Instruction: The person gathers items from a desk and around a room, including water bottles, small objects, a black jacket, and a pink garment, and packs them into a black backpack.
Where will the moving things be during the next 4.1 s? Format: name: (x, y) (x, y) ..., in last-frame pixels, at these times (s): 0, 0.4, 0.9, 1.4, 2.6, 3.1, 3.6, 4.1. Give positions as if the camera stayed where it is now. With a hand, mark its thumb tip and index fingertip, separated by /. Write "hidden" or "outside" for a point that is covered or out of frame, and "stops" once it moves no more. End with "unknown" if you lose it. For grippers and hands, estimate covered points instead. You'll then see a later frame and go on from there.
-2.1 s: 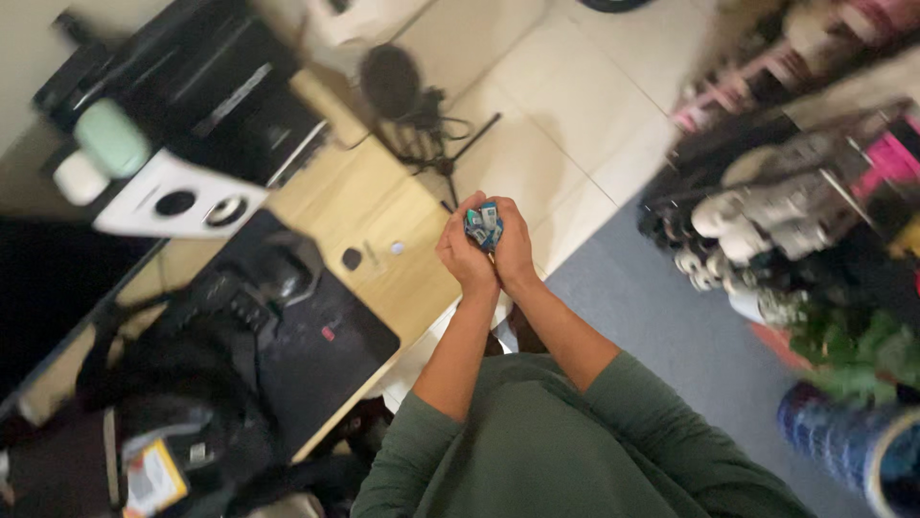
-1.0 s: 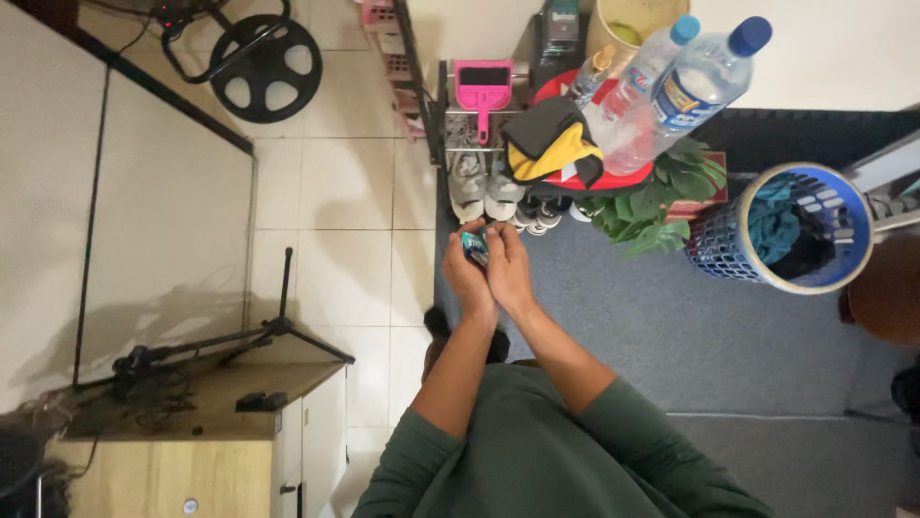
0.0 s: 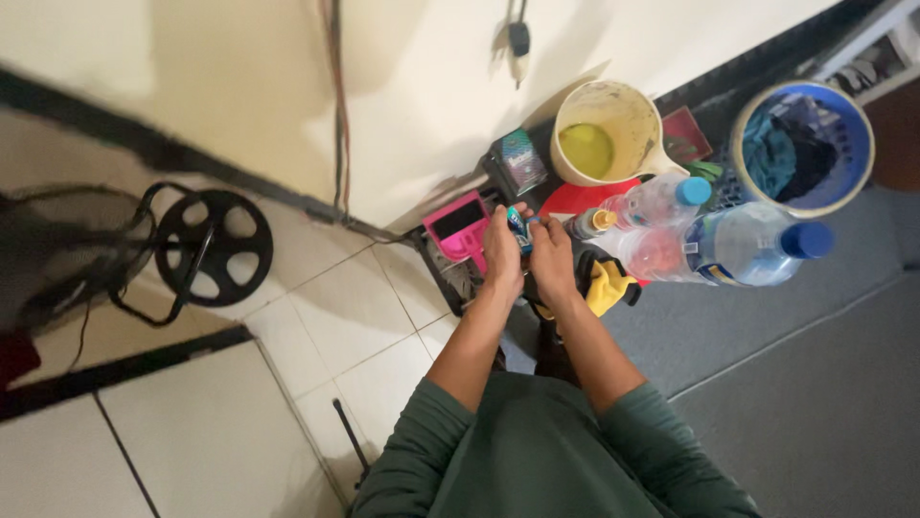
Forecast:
bunch of small teal packets: (519, 227) (545, 202) (557, 199) (556, 191) (557, 195) (557, 195) (557, 195) hidden
single small blue-white packet: hidden hidden hidden hidden hidden (490, 311) (579, 360) (725, 500)
left hand: (499, 208)/(525, 206) (531, 184)/(546, 194) (550, 186)/(553, 181) (543, 193)/(554, 185) (505, 300)/(504, 271) (508, 303)/(504, 302) (659, 394)/(655, 388) outside
right hand: (536, 221)/(527, 220) (546, 213)/(551, 196) (538, 213)/(562, 188) (542, 214)/(567, 185) (566, 257)/(556, 246) (581, 283)/(570, 275) (674, 386)/(666, 378) outside

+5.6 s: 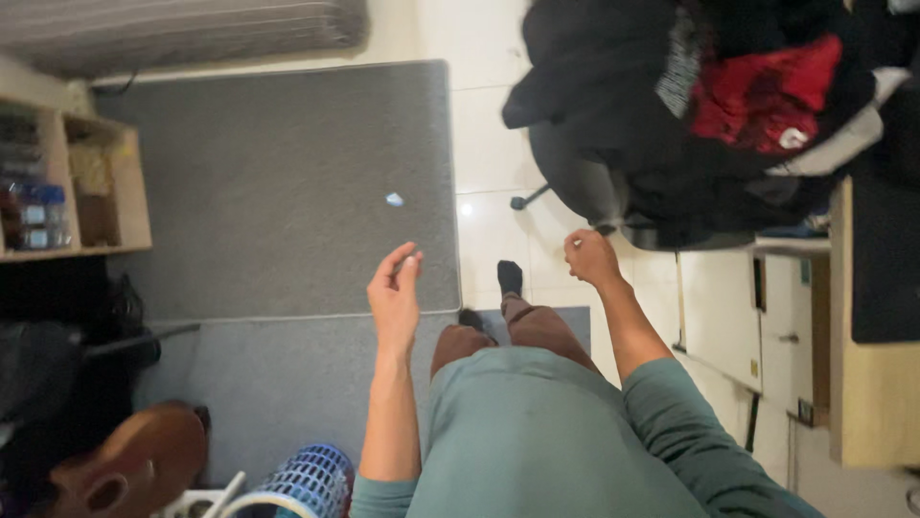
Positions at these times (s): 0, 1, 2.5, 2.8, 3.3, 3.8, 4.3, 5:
left hand: (412, 263)/(414, 247) (669, 268)/(673, 264) outside outside outside outside outside outside
right hand: (566, 240)/(565, 248) (737, 345)/(728, 338) outside outside outside outside outside outside

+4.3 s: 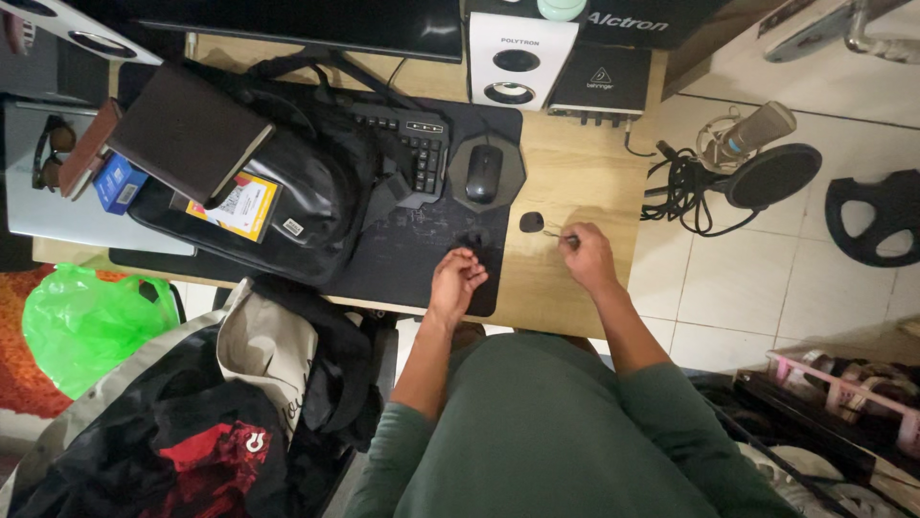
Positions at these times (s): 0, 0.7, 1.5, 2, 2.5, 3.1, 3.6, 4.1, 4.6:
flat rounded black piece: (530, 222) (530, 222) (529, 223) (533, 225) (480, 254) (456, 266) (449, 267) (448, 269) (458, 264)
left hand: (467, 259)/(469, 253) (478, 249)/(497, 254) (448, 251)/(477, 253) (450, 239)/(481, 241) (455, 236)/(482, 238) (442, 243)/(457, 247) (435, 241)/(449, 251) (433, 245)/(449, 253) (443, 241)/(463, 246)
right hand: (562, 240)/(564, 234) (484, 273)/(480, 263) (530, 234)/(534, 211) (538, 231)/(544, 226) (492, 254)/(490, 248) (497, 240)/(489, 233) (516, 256)/(540, 242) (526, 256)/(546, 240) (523, 249)/(532, 250)

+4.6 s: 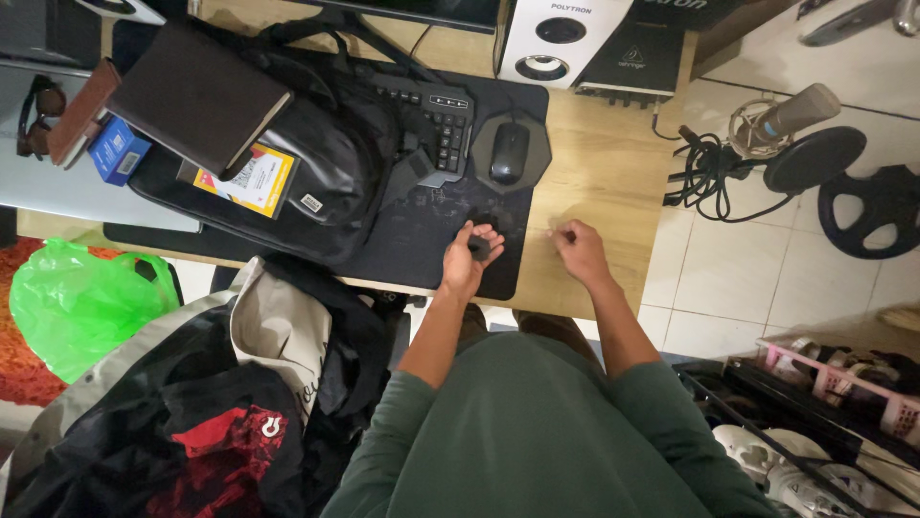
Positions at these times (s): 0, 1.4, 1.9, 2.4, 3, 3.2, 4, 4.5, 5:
flat rounded black piece: (479, 248) (467, 258) (447, 261) (461, 252) hidden hidden hidden hidden hidden
round black cap: (499, 220) (499, 220) (500, 217) (468, 242) (496, 250) (528, 256) (731, 402) (807, 513) outside
left hand: (468, 223)/(487, 229) (452, 233)/(480, 234) (434, 237)/(460, 236) (452, 227)/(471, 230) (482, 223)/(514, 231) (516, 227)/(548, 240) (709, 358)/(722, 373) (797, 474)/(793, 485) (883, 509)/outside
right hand: (549, 233)/(557, 235) (505, 221)/(511, 217) (497, 222)/(508, 206) (477, 232)/(474, 226) (530, 229)/(533, 221) (560, 239)/(554, 235) (769, 404)/(747, 388) outside/(816, 502) outside

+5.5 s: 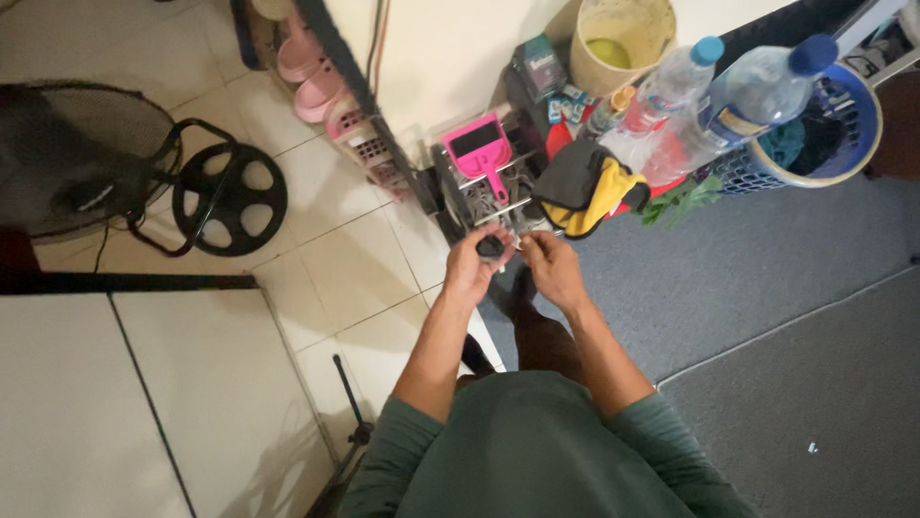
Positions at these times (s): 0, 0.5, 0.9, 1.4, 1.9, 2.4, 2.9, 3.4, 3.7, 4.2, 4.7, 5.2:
round black cap: (490, 246) (543, 128) (561, 112) (577, 94) (578, 90) hidden hidden hidden hidden hidden hidden hidden
left hand: (484, 229)/(497, 227) (537, 114)/(548, 109) (554, 98)/(564, 96) (566, 83)/(575, 79) (553, 87)/(563, 89) (525, 117)/(532, 118) (538, 140)/(542, 136) (664, 246)/(671, 232) (778, 405)/(798, 378) outside outside outside
right hand: (527, 241)/(523, 237) (564, 159)/(556, 159) (577, 134)/(567, 132) (574, 135)/(567, 135) (565, 137)/(561, 137) (554, 138)/(549, 136) (567, 164)/(569, 157) (685, 279)/(696, 267) (791, 432)/(827, 430) outside outside outside

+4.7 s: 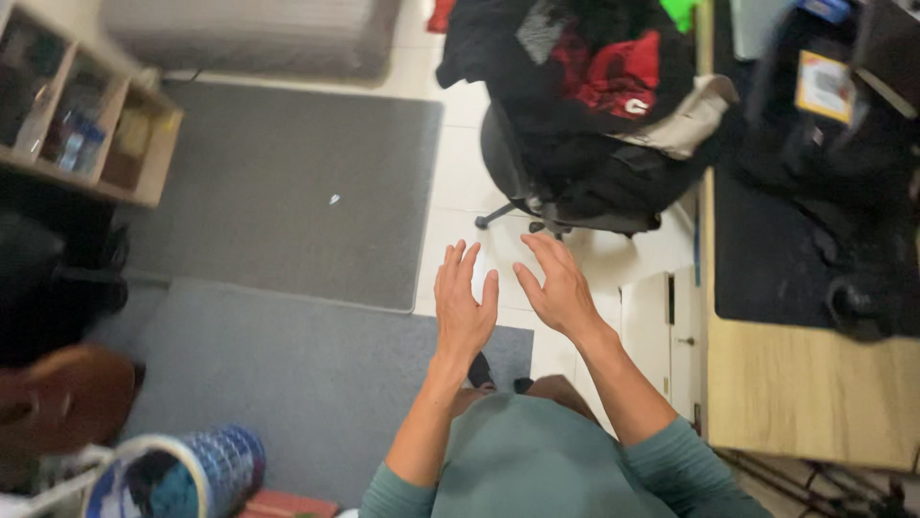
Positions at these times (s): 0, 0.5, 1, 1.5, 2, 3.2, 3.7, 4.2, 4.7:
black office chair: (582, 137) (582, 137) (582, 137) (582, 137) (582, 137) (538, 157) (527, 166) (518, 154) (514, 146)
black T-shirt with red print: (589, 72) (589, 72) (589, 72) (589, 72) (589, 72) (562, 100) (543, 117) (542, 114) (552, 78)
left hand: (493, 275)/(476, 245) (589, 230)/(586, 197) (668, 174)/(665, 144) (647, 137)/(642, 113) (539, 53)/(547, 23) outside outside (471, 8)/outside outside
right hand: (518, 268)/(525, 237) (620, 234)/(640, 210) (696, 194)/(717, 174) (678, 162)/(696, 145) (589, 89)/(609, 77) (519, 105)/(519, 123) (498, 123)/(500, 141) (574, 114)/(579, 131) (617, 68)/(609, 94)

